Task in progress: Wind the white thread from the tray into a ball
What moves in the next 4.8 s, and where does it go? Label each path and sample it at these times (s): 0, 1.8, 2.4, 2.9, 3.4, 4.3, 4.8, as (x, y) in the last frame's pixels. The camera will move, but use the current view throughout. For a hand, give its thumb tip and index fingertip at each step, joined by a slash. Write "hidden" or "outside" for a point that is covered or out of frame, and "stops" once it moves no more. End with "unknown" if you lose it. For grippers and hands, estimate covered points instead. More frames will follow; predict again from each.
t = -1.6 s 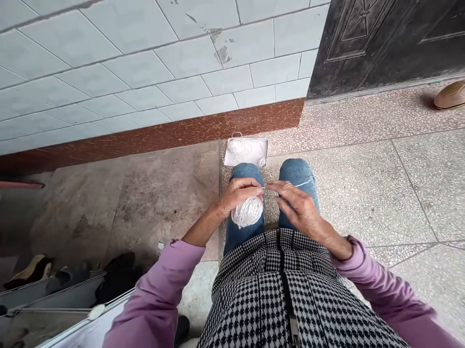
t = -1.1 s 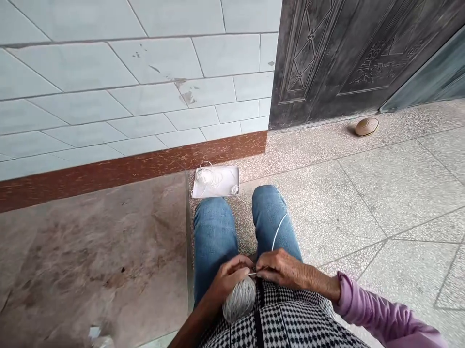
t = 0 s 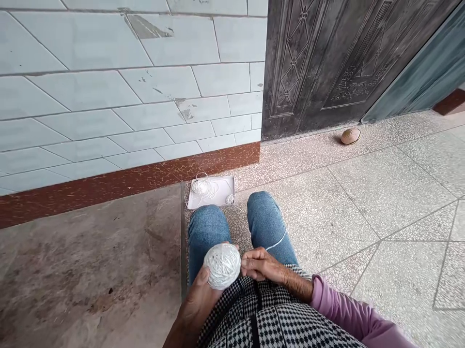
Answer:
large white yarn ball: (222, 266) (231, 240) (236, 273) (110, 243) (144, 241) (196, 239) (242, 242)
left hand: (205, 261)/(224, 246) (236, 237)/(232, 228) (227, 261)/(243, 248) (63, 241)/(124, 225) unknown
right hand: (239, 264)/(245, 276) (233, 272)/(243, 280) (242, 246)/(248, 252) (289, 202)/(292, 207) (306, 196)/(307, 200) (259, 206)/(259, 209) (261, 214)/(261, 218)

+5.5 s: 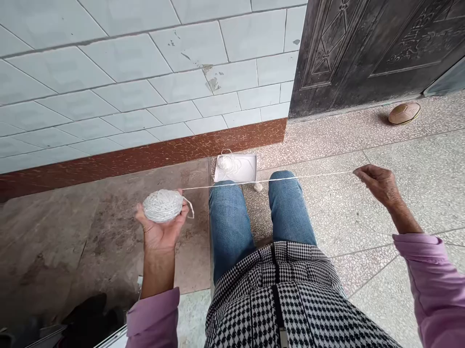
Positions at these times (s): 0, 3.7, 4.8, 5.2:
large white yarn ball: (163, 206) (218, 203) (251, 212) (250, 213)
left hand: (131, 196)/(161, 192) (198, 194)/(220, 185) (244, 203)/(252, 205) (244, 203)/(251, 202)
right hand: (350, 171)/(354, 176) (328, 172)/(329, 174) (263, 210)/(262, 207) (253, 212)/(248, 210)

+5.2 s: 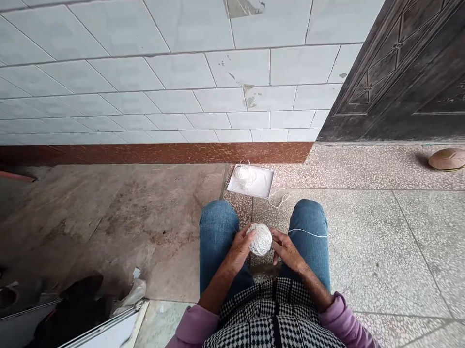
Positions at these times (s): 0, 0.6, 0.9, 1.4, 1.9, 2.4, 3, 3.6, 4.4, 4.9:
large white yarn ball: (260, 239) (260, 243) (260, 241) (263, 213) (272, 239) (273, 260) (269, 250) (260, 241) (262, 230) hidden
left hand: (257, 227)/(263, 226) (252, 230)/(261, 229) (255, 244)/(264, 234) (257, 214)/(260, 206) (271, 241)/(275, 225) (269, 268)/(280, 247) (263, 254)/(272, 235) (255, 247)/(263, 236) (266, 235)/(259, 217) unknown
right hand: (264, 240)/(258, 233) (258, 257)/(261, 227) (267, 258)/(260, 227) (275, 245)/(270, 249) (276, 235)/(280, 237) (274, 245)/(280, 246) (277, 233)/(277, 240) (267, 243)/(271, 251) (265, 252)/(271, 262) (263, 256)/(272, 261)

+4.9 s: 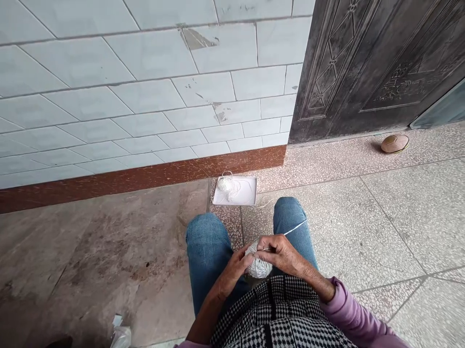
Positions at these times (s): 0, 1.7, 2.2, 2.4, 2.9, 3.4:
large white yarn ball: hidden (198, 236) (189, 232) (184, 230) (176, 227) (213, 202)
right hand: (250, 255)/(262, 259) (290, 225)/(295, 232) (339, 188)/(344, 197) (345, 183)/(349, 190) (344, 162)/(343, 165) (229, 181)/(225, 182)

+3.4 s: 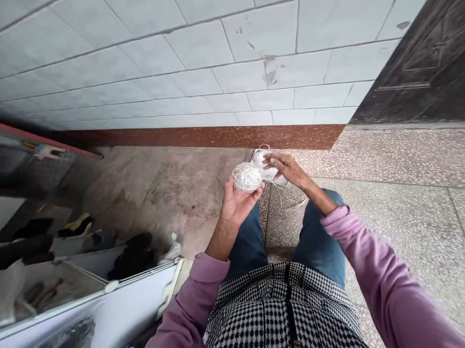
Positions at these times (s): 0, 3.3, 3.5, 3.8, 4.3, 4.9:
large white yarn ball: (247, 177) (125, 234) (149, 207) (224, 195) (266, 216) (279, 220)
small white yarn ball: hidden (286, 182) (298, 191) (305, 207) stops
left hand: (233, 172)/(246, 169) (114, 227)/(125, 225) (135, 206)/(145, 203) (212, 196)/(225, 187) (260, 214)/(269, 206) (281, 222)/(278, 210)
right hand: (267, 159)/(262, 159) (455, 165)/(454, 168) (438, 186)/(443, 200) (356, 190)/(349, 186) (279, 222)/(276, 230) (283, 229)/(284, 239)

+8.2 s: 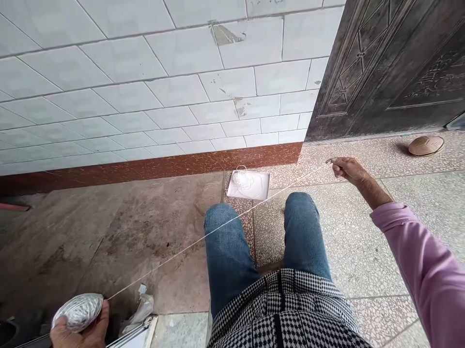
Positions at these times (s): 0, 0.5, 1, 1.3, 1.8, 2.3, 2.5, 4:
large white yarn ball: hidden hidden (127, 231) (240, 201) (269, 220) (262, 221) (264, 227) hidden
right hand: (328, 160)/(330, 164) (344, 160)/(348, 167) (320, 173)/(317, 172) (251, 199)/(248, 203) (266, 234)/(269, 245) (264, 232)/(267, 242) (271, 220)/(275, 229) (345, 235)/(345, 225)

